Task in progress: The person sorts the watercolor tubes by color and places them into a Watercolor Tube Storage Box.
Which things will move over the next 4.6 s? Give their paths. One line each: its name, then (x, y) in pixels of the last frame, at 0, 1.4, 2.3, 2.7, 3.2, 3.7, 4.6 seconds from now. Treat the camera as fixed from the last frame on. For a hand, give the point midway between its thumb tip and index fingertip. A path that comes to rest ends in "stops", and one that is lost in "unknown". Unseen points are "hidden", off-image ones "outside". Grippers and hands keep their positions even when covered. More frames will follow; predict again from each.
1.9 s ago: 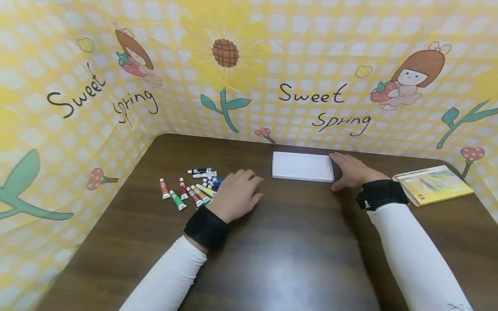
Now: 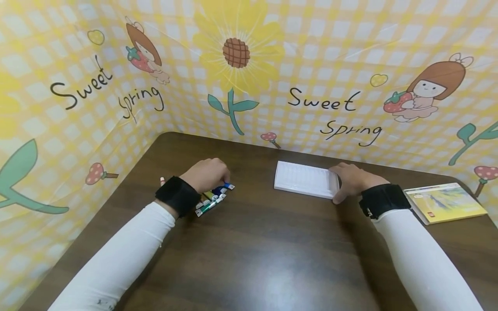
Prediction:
white slotted storage tray: (307, 180) (306, 182) (305, 188) (302, 191) (299, 195) (295, 200) (289, 213)
light blue paint tube: (227, 186) (228, 187) (236, 176) stops
left hand: (218, 184) (222, 180) (227, 177) stops
right hand: (322, 185) (322, 188) (320, 194) (318, 198) (315, 202) (312, 206) (307, 219)

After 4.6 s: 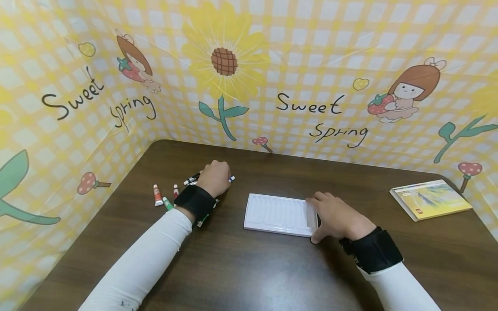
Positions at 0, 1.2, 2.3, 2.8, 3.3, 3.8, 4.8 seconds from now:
light blue paint tube: (230, 180) (246, 181) (252, 207) (250, 210) (249, 210) (248, 210) (249, 214)
left hand: (221, 180) (240, 183) (248, 206) (246, 210) stops

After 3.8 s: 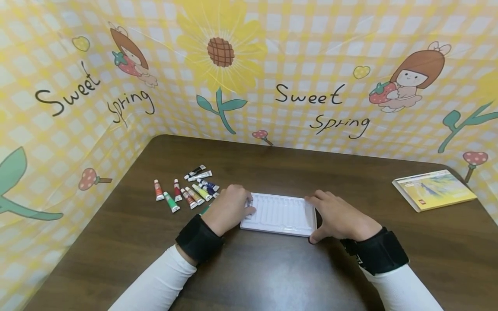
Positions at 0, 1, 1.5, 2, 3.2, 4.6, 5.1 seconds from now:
dark blue paint tube: (212, 185) (212, 185) (212, 185) (212, 185) (212, 185) (222, 176) (226, 176)
left hand: (246, 205) (244, 208) (248, 206) (246, 202) (199, 180) (212, 182) (215, 179)

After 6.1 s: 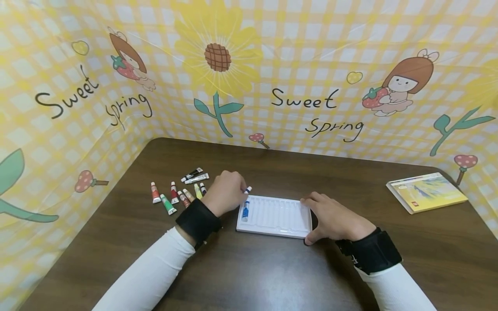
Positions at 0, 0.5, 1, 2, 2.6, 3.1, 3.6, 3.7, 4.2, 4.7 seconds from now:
dark blue paint tube: (246, 192) (263, 204) hidden hidden hidden hidden (251, 211) stops
left hand: (238, 194) (254, 204) (251, 199) (248, 203) (247, 205) (247, 204) (244, 198) (241, 194) (203, 186) (203, 190)

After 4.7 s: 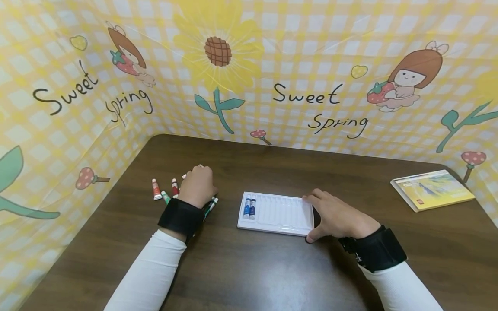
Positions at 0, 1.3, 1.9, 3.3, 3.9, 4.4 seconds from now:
purple paint tube: hidden (217, 183) (216, 182) (216, 180) (252, 193) (266, 200)
left hand: (204, 187) (208, 185) (204, 184) (205, 184) (245, 195) (260, 198)

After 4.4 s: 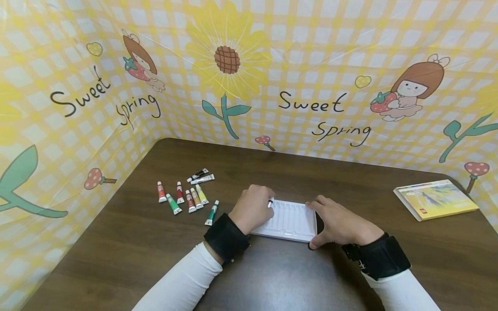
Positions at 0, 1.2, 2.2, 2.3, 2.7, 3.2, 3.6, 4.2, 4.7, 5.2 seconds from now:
left hand: (264, 202) (263, 204) (257, 202) (256, 202) (255, 204) (256, 208) (258, 209) (256, 204) stops

